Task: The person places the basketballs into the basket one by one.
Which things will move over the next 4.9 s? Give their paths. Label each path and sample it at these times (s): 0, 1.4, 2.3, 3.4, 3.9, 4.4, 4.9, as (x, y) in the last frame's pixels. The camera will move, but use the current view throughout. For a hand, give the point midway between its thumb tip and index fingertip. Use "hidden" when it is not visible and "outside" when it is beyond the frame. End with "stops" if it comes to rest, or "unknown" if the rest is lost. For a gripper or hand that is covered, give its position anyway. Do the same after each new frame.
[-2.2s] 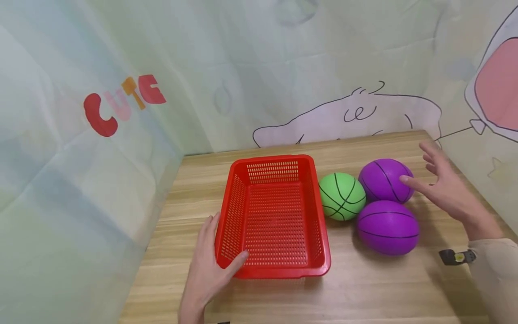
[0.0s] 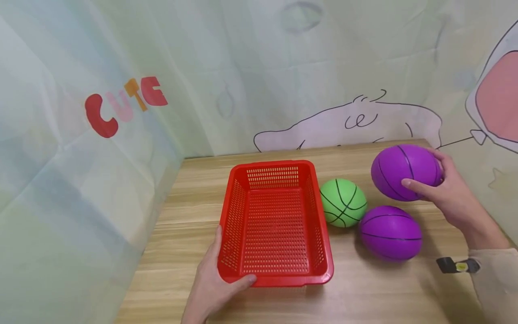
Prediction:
purple basketball: (405, 172) (335, 187) (298, 216) (289, 231) (290, 212) stops
right hand: (400, 164) (329, 179) (289, 210) (280, 230) (327, 197) (397, 187) (405, 204)

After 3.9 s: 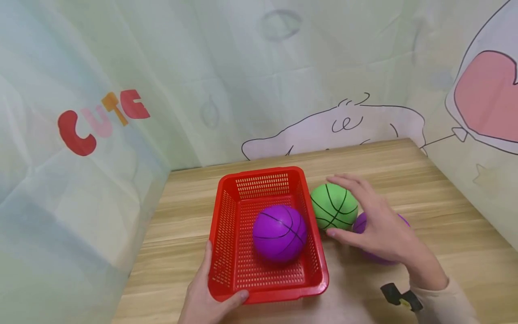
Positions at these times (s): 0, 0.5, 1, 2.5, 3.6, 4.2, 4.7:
purple basketball: (380, 238) (380, 238) (380, 238) (386, 234) (381, 214) (337, 213) (309, 224)
right hand: (317, 205) (386, 190) (396, 206) (377, 225) (370, 207) (328, 205) (302, 215)

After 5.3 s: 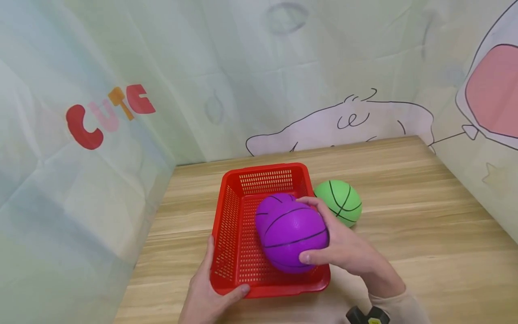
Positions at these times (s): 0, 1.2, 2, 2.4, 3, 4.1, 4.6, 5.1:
purple basketball: (295, 238) (288, 248) (284, 251) (288, 250) (287, 251) (283, 252) stops
right hand: (289, 225) (282, 238) (288, 245) (287, 245) (287, 246) (323, 201) (344, 186) (330, 190)

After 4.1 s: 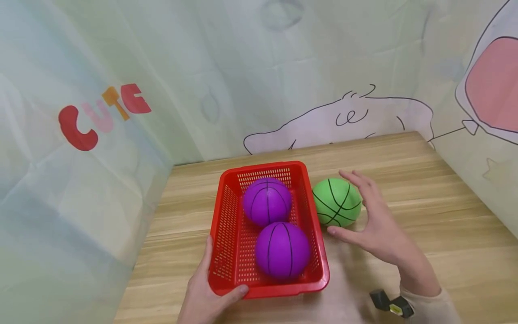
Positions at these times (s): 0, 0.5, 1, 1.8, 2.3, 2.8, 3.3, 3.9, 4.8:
green basketball: (337, 202) (337, 202) (337, 202) (335, 201) (335, 201) (335, 201) (336, 200) (348, 186) (344, 174)
right hand: (321, 200) (343, 184) (329, 188) (323, 197) (324, 196) (325, 196) (327, 195) (340, 181) (337, 170)

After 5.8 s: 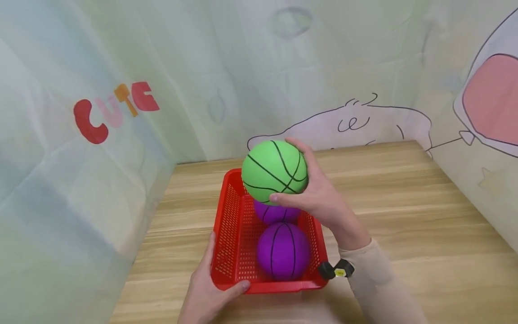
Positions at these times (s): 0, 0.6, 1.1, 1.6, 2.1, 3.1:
green basketball: (274, 173) (251, 185) (249, 202) (242, 219) stops
right hand: (270, 167) (245, 179) (241, 198) (243, 204) (254, 203) (287, 196)

